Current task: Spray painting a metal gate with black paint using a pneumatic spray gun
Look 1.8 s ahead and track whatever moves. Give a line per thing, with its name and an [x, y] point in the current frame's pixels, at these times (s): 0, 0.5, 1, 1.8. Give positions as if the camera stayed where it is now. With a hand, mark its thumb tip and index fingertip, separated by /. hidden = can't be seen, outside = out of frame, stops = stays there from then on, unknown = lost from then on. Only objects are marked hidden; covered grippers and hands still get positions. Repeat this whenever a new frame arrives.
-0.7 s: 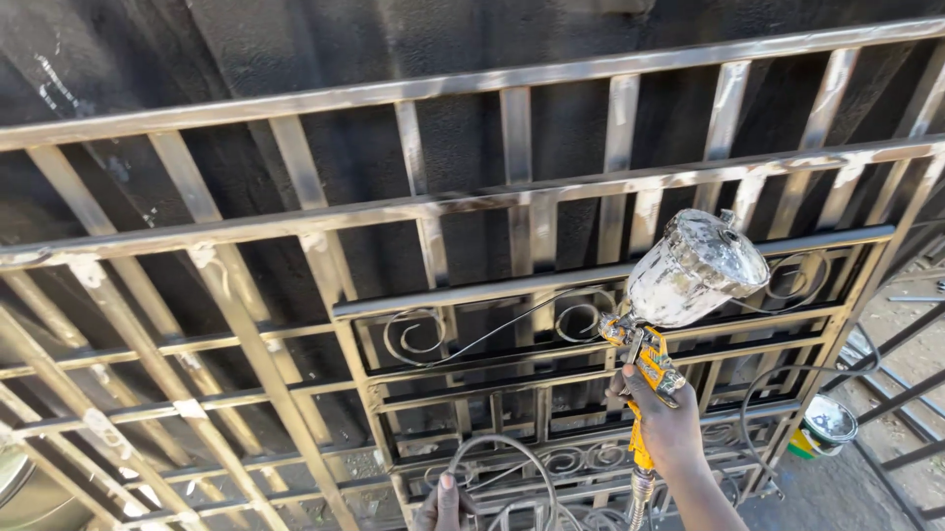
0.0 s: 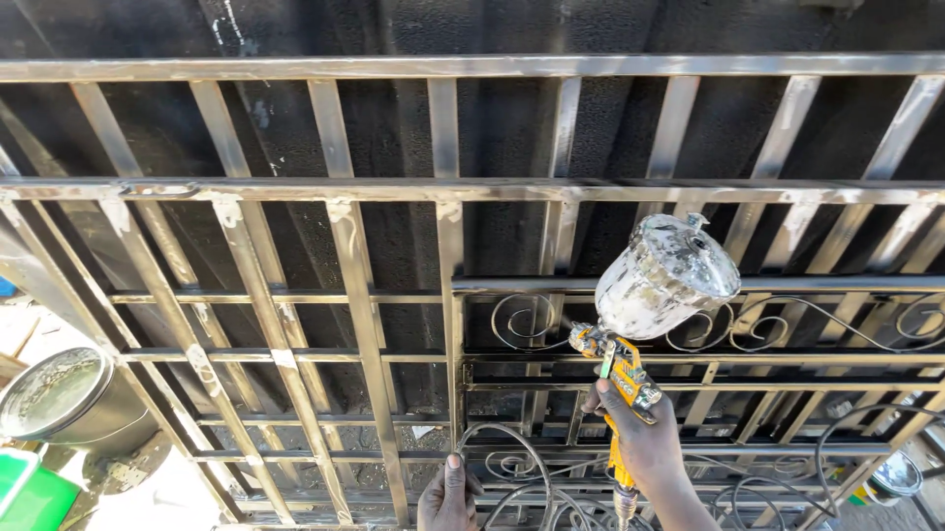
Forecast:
yellow spray gun with paint cup: [635, 322] [555, 321] [718, 304] [673, 246]
coiled grey air hose: [542, 476] [513, 475] [566, 467] [568, 472]
left hand: [451, 454]/[477, 494] [428, 459]/[456, 495] [463, 449]/[488, 489] [447, 453]/[474, 492]
right hand: [602, 384]/[594, 399] [533, 388]/[529, 409] [683, 368]/[666, 382] [667, 279]/[664, 297]

